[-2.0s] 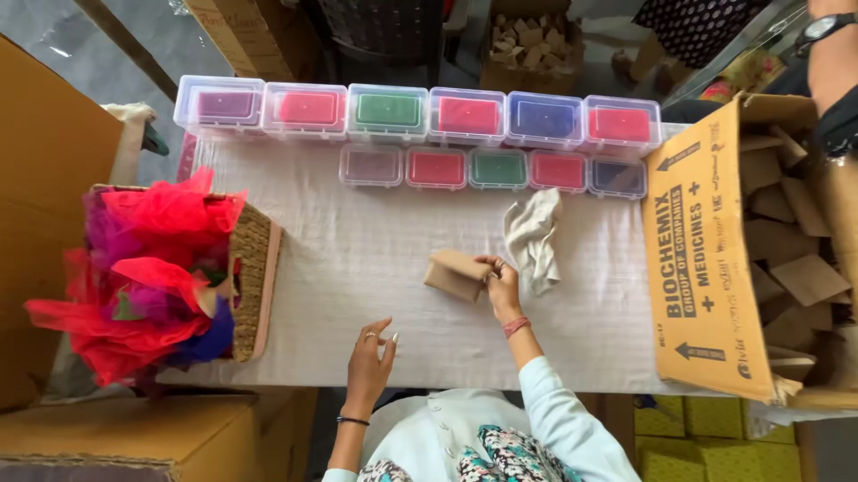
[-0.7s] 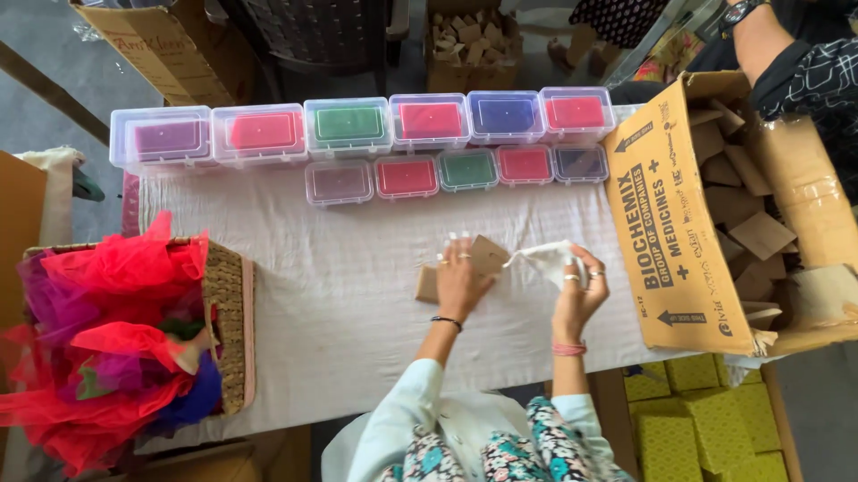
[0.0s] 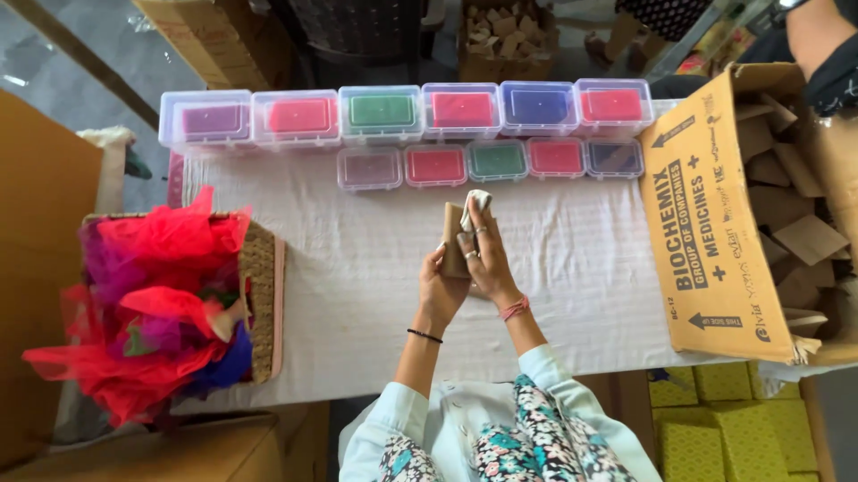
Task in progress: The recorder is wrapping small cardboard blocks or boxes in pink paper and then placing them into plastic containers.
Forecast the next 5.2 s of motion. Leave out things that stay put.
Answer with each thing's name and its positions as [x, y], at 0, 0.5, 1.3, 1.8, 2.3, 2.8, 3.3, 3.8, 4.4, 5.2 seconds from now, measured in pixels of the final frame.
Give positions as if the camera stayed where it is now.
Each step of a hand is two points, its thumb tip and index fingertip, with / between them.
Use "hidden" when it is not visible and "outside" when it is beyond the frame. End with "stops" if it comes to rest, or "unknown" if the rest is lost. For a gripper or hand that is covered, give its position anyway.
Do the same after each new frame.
white wiping cloth: [475, 209] [435, 241] [441, 228] [434, 228] [449, 238] [480, 199] [476, 221] [454, 221] [439, 249] [494, 210]
notched brown cardboard piece: [456, 240] [439, 230] [432, 229] [419, 213] [440, 212] [453, 221] [457, 224] [438, 221] [427, 218] [452, 222]
left hand: [437, 247]/[458, 238] [420, 242]/[443, 232] [415, 239]/[440, 229] [401, 220]/[435, 204] [419, 222]/[450, 204] [433, 228]/[454, 220] [446, 233]/[449, 220] [424, 229]/[455, 220] [412, 224]/[444, 212] [423, 224]/[453, 214]
right hand: [456, 241]/[461, 206] [441, 276]/[424, 250] [445, 267]/[431, 249] [442, 282]/[420, 255] [459, 277]/[444, 266] [475, 227]/[465, 200] [483, 236]/[472, 210] [456, 246]/[443, 219] [447, 285]/[425, 263] [504, 221]/[497, 197]

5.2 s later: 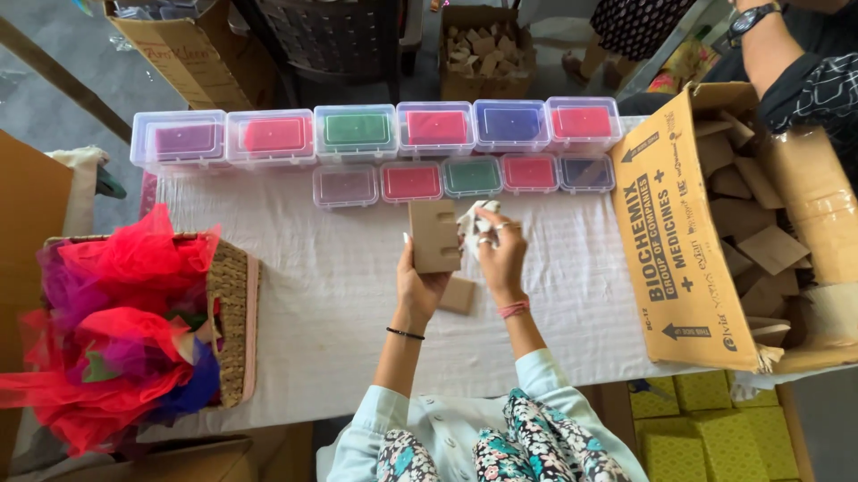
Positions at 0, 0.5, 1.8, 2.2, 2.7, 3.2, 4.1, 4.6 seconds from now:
white wiping cloth: [476, 224] [439, 243] [451, 256] [442, 252] [432, 232] [430, 214] [425, 219] [422, 218]
notched brown cardboard piece: [434, 236] [426, 230] [426, 232] [431, 234] [436, 249] [441, 264] [420, 241] [408, 228]
left hand: [406, 238]/[436, 228] [406, 243]/[429, 233] [401, 243]/[428, 232] [407, 245]/[434, 237] [410, 251]/[434, 242] [423, 247]/[439, 249] [416, 254]/[405, 235] [404, 243]/[422, 228]
right hand: [486, 234]/[478, 211] [439, 273]/[415, 254] [434, 282]/[409, 262] [443, 279]/[422, 262] [429, 266]/[409, 238] [445, 237]/[424, 208] [435, 245]/[424, 215] [417, 247]/[410, 210]

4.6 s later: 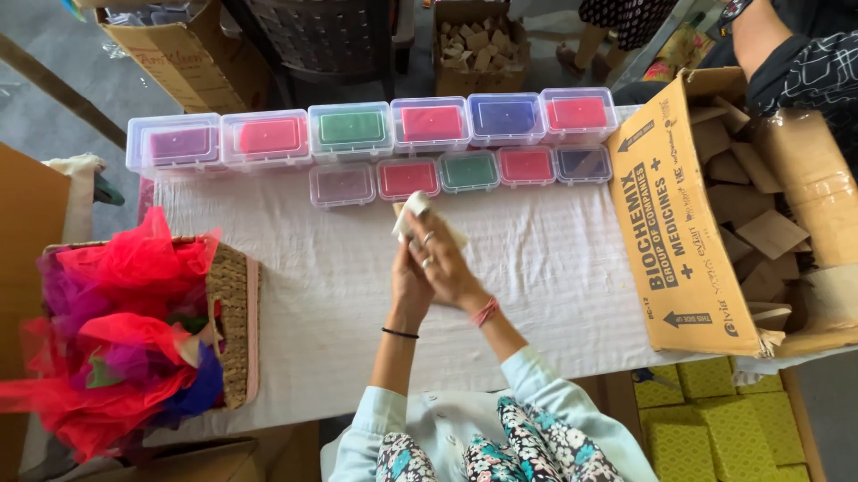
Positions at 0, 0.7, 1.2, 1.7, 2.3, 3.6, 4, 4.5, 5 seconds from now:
white wiping cloth: [418, 217] [430, 242] [437, 227] [447, 247] [427, 244] [424, 239] [431, 229] [438, 224] [428, 236]
notched brown cardboard piece: [406, 228] [408, 236] [420, 247] [427, 245] [415, 230] [414, 234] [418, 243] [423, 254] [416, 232]
left hand: [402, 242]/[419, 227] [366, 250]/[416, 233] [401, 246]/[418, 241] [407, 244]/[412, 234] [403, 247]/[427, 239] [397, 243]/[424, 235] [407, 248]/[426, 244] [410, 248]/[432, 240] [401, 245]/[423, 234]
right hand: [415, 245]/[406, 209] [424, 286]/[403, 258] [447, 255]/[432, 230] [451, 256]/[440, 249] [428, 282]/[404, 253] [428, 266]/[417, 239] [426, 264]/[413, 238] [434, 251]/[431, 219] [427, 276]/[415, 242]

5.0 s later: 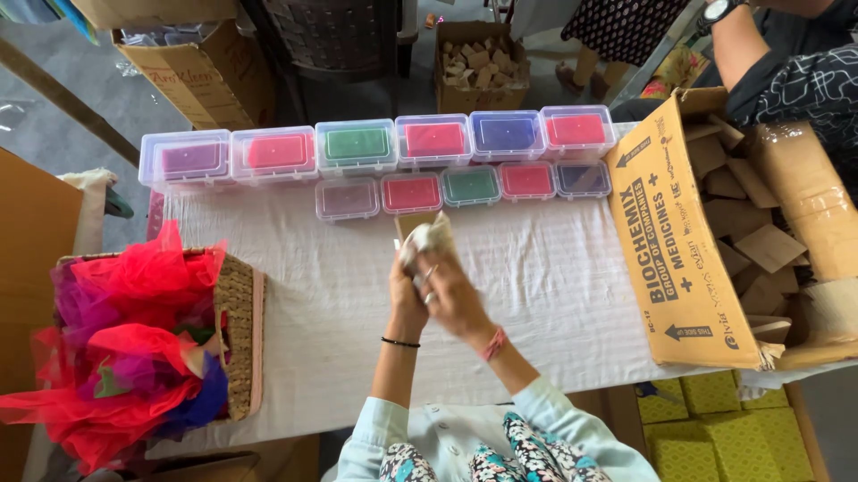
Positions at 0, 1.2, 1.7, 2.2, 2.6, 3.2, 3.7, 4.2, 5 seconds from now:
white wiping cloth: [428, 241] [437, 239] [441, 216] [439, 219] [443, 217] [424, 249] [466, 237] [476, 263] [448, 262]
notched brown cardboard piece: [416, 236] [413, 237] [422, 246] [416, 231] [423, 234] [408, 241] [450, 279] [456, 284] [428, 262]
left hand: [400, 249]/[422, 238] [420, 253]/[430, 238] [408, 248]/[430, 236] [400, 234]/[427, 229] [416, 243]/[436, 232] [389, 243]/[424, 234] [434, 273]/[449, 278] [435, 275]/[438, 269] [405, 271]/[440, 269]
right hand: [427, 280]/[414, 247] [426, 262]/[421, 231] [434, 247]/[438, 214] [424, 251]/[430, 216] [428, 244]/[433, 210] [404, 291]/[401, 264] [469, 259]/[462, 234] [488, 291]/[483, 267] [427, 298]/[419, 268]

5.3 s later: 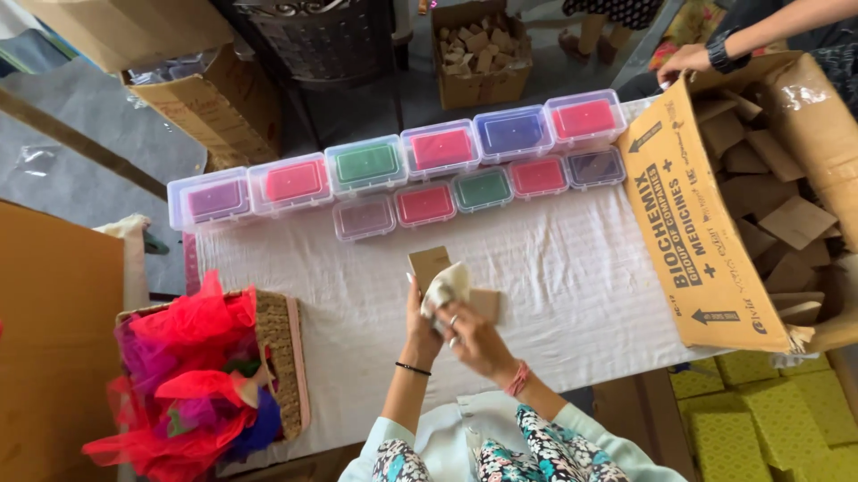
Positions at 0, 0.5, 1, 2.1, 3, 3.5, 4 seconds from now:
white wiping cloth: [446, 288] [455, 281] [469, 269] [465, 248] [458, 250] [487, 272] [443, 267]
notched brown cardboard piece: [432, 274] [438, 270] [441, 272] [454, 276] [443, 277] [452, 272] hidden
left hand: [412, 276]/[448, 267] [416, 270]/[448, 261] [418, 273]/[451, 264] [441, 279]/[462, 264] [426, 280]/[442, 269] [451, 286]/[453, 269] [429, 289]/[447, 273]
right hand: [450, 324]/[436, 302] [458, 309]/[452, 302] [464, 303]/[449, 280] [470, 277]/[463, 251] [465, 279]/[463, 264] [474, 293]/[464, 267] [457, 293]/[447, 270]

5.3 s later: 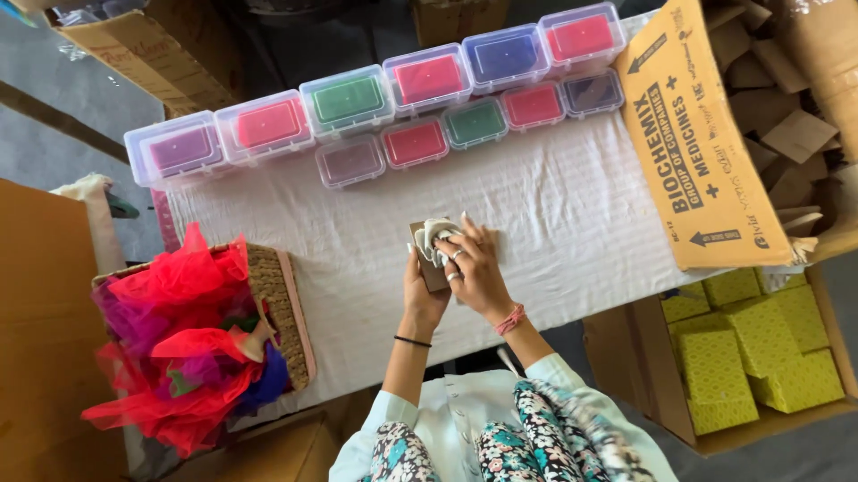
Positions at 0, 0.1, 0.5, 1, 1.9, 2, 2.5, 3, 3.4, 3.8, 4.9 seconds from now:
white wiping cloth: [437, 238] [437, 252] [427, 236] [471, 242] [468, 214] [479, 201] [503, 189] [489, 228] [477, 193] [488, 202] [552, 230]
notched brown cardboard piece: [429, 256] [426, 236] [426, 227] [446, 224] [485, 252] [483, 248] [484, 220] [454, 207] [468, 212] [480, 217] [386, 254]
left hand: [408, 252]/[432, 240] [401, 244]/[431, 232] [407, 243]/[432, 231] [418, 221]/[448, 207] [462, 242]/[478, 244] [458, 239]/[474, 242] [470, 214]/[467, 205] [431, 209]/[448, 204] [456, 220]/[473, 207] [477, 223]/[476, 207] [492, 255]/[479, 223]
right hand: [448, 269]/[434, 249] [441, 282]/[426, 264] [452, 266]/[430, 252] [478, 265]/[459, 249] [476, 210]/[481, 215] [489, 196]/[485, 205] [505, 210]/[504, 190] [505, 243]/[497, 229] [491, 234]/[484, 204] [497, 232]/[488, 212] [564, 226]/[570, 206]

